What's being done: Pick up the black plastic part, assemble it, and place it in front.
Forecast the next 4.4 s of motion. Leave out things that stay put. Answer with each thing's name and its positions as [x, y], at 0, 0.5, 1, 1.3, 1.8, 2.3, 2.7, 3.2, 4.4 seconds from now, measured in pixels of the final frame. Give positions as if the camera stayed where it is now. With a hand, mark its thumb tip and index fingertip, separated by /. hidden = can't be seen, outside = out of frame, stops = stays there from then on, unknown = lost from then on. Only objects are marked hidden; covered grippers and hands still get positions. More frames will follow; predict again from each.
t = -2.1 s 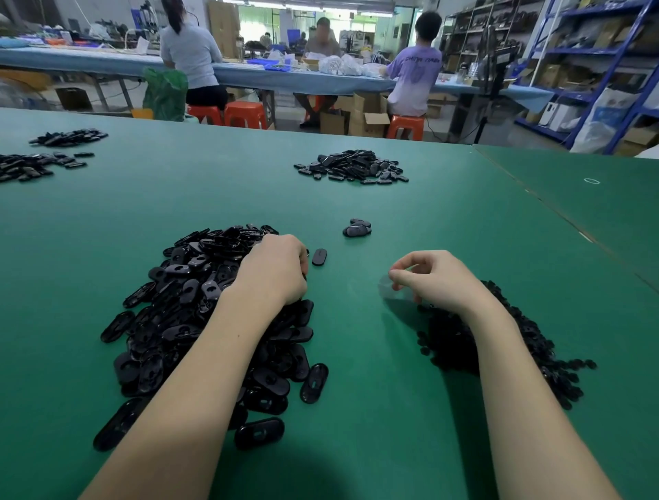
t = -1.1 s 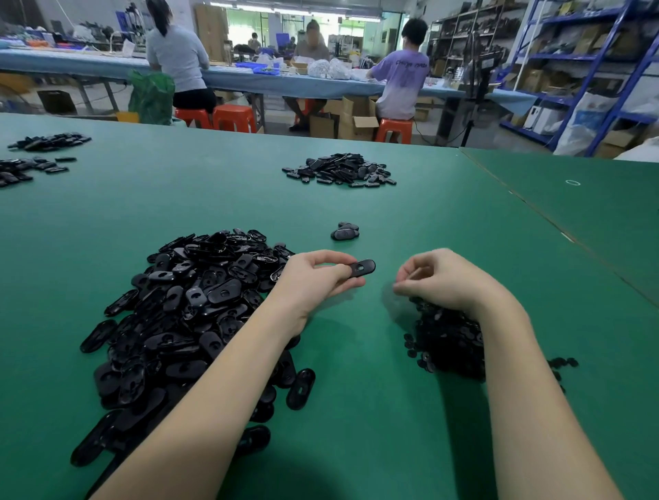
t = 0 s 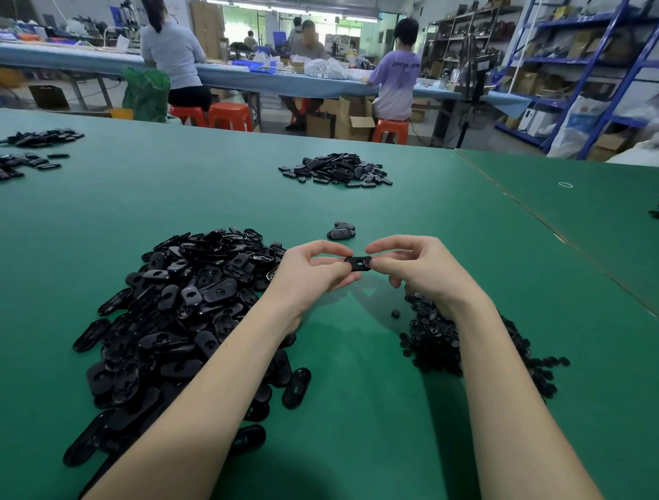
black oval plastic shell: [357, 264] [356, 264] [357, 262] [359, 263] [353, 266] [348, 268] [354, 270] [348, 233] [341, 236]
left hand: [348, 271]/[351, 257] [350, 272]/[353, 258] [354, 272]/[356, 258] [350, 270]/[355, 257] [350, 272]/[347, 260] [348, 275]/[345, 264] [351, 276]/[354, 266] [342, 229]/[345, 223] [317, 254]/[319, 258]
right hand: [371, 261]/[367, 256] [367, 262]/[368, 263] [361, 261]/[365, 262] [360, 262]/[366, 255] [358, 271]/[364, 270] [355, 276]/[364, 277] [362, 271]/[367, 270] [373, 261]/[374, 270] [295, 310]/[298, 306]

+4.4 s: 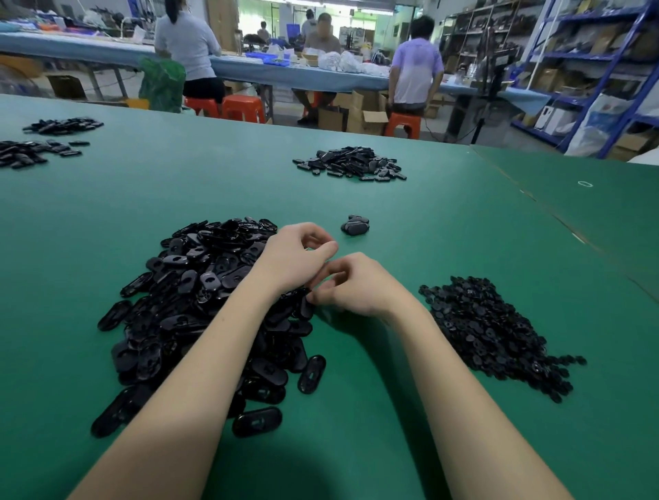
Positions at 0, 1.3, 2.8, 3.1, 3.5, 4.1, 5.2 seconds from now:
black oval plastic shell: hidden [361, 264] [362, 251] stops
left hand: [334, 245]/[335, 248] [354, 256]/[356, 252] [362, 258]/[361, 247] stops
right hand: [311, 299]/[314, 295] [409, 307]/[408, 301] [370, 251]/[373, 251] [369, 249]/[372, 252] [368, 250]/[377, 250] [368, 256]/[375, 256] [377, 243]/[384, 235]

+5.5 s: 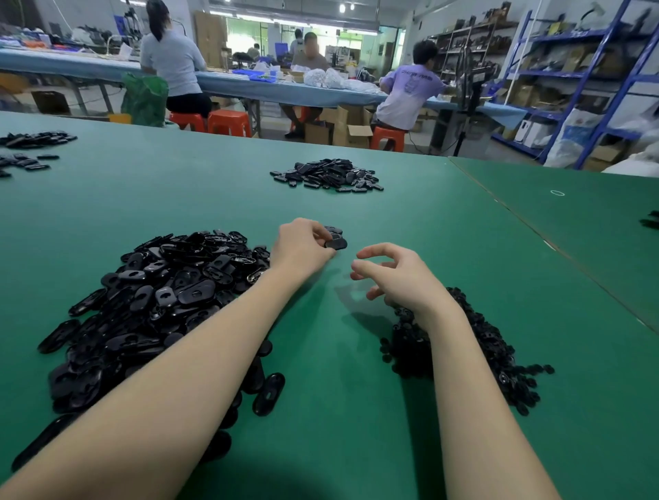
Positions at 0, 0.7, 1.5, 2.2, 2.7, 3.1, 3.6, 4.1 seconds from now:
black oval plastic shell: hidden hidden [317, 282] [339, 274] [338, 276] [330, 279] [334, 264] [334, 260]
small black plastic disc: hidden hidden hidden hidden hidden [351, 278] [340, 259] [339, 257]
left hand: [332, 250]/[333, 239] [303, 250]/[298, 256] [311, 249]/[310, 259] [338, 273]/[339, 268] [334, 281]/[338, 269] [328, 285]/[331, 266] [329, 271]/[329, 257] [334, 273]/[329, 255]
right hand: [355, 260]/[357, 256] [324, 282]/[322, 283] [323, 271]/[325, 274] [368, 333]/[383, 328] [370, 340]/[377, 330] [354, 276]/[348, 279] [349, 256]/[342, 252] [345, 255]/[343, 251]

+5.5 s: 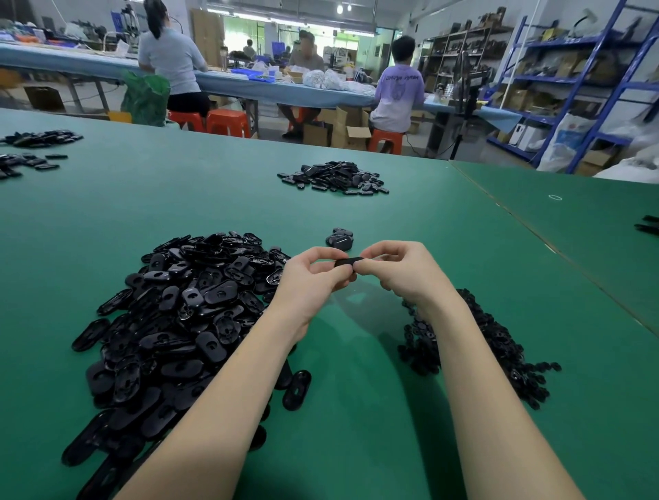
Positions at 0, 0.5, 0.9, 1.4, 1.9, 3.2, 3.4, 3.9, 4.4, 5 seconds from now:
black oval plastic shell: hidden hidden hidden hidden hidden hidden hidden hidden [355, 271] [366, 285]
left hand: [350, 271]/[346, 259] [352, 273]/[349, 262] [353, 270]/[352, 260] [350, 276]/[351, 268] [356, 277]/[361, 264] [349, 286]/[344, 276] [322, 270]/[315, 255] [280, 271]/[288, 261] [352, 265]/[354, 256] [362, 286]/[364, 273]
right hand: [355, 264]/[360, 264] [357, 268]/[365, 266] [359, 267]/[370, 266] [358, 272]/[370, 271] [365, 266]/[371, 265] [361, 289]/[358, 289] [358, 288]/[356, 290] [355, 289]/[354, 292] [375, 287]/[375, 291] [415, 301]/[405, 292]

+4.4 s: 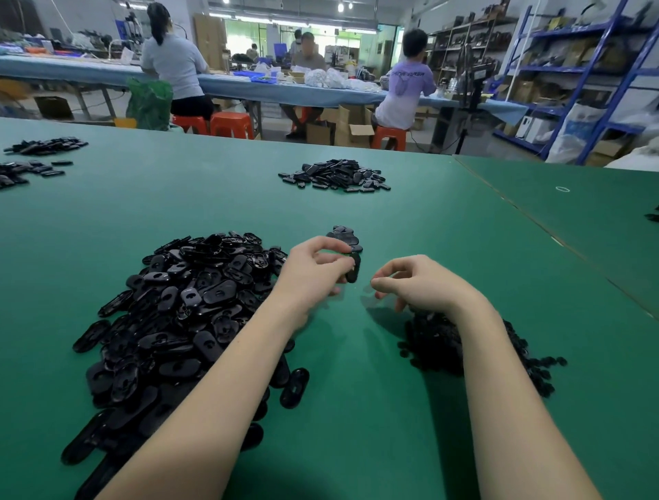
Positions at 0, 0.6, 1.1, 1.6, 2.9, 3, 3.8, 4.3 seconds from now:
black oval plastic shell: [352, 268] [365, 281] [362, 280] [355, 270] [355, 266] [355, 266] [351, 262] [350, 259]
small black plastic disc: hidden [408, 297] [391, 295] [365, 264] hidden hidden hidden hidden
left hand: [349, 262]/[351, 252] [360, 283]/[362, 270] [353, 282]/[354, 270] [350, 274]/[347, 259] [354, 274]/[352, 257] [355, 275]/[352, 258] [350, 271]/[350, 255] [351, 268]/[347, 257]
right hand: [374, 283]/[374, 287] [415, 297]/[405, 288] [406, 294]/[399, 293] [366, 267]/[365, 263] [359, 269]/[363, 270] [359, 269]/[363, 270] [353, 260]/[363, 263] [355, 264]/[362, 263]

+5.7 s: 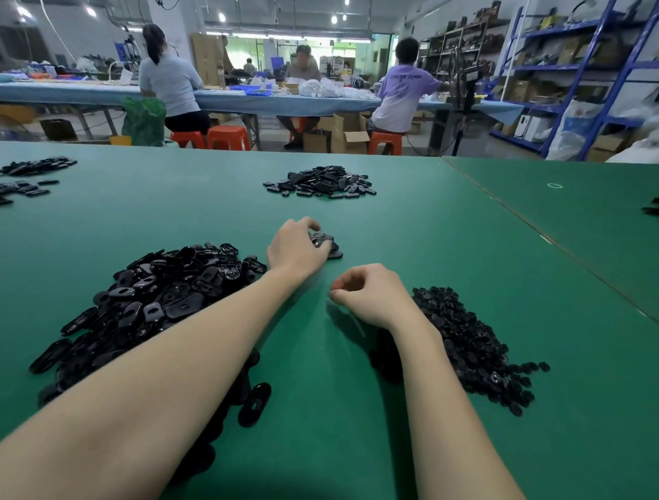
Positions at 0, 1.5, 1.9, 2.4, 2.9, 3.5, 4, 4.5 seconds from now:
black oval plastic shell: hidden [276, 270] [286, 262] [320, 270] [325, 266] [319, 274] [323, 267] [325, 265]
small black plastic disc: hidden hidden hidden hidden hidden [347, 270] [332, 269] [331, 264]
left hand: [329, 238]/[321, 230] [261, 280]/[248, 268] [298, 260]/[286, 259] [327, 282]/[325, 257] [325, 281]/[317, 256] [327, 281]/[325, 257] [319, 273]/[321, 257] [318, 267]/[321, 257]
right hand: [336, 292]/[331, 293] [318, 288]/[319, 294] [323, 288]/[323, 293] [380, 285]/[371, 285] [382, 303]/[374, 298] [346, 275]/[346, 273] [336, 273]/[334, 271] [334, 268]/[334, 267]

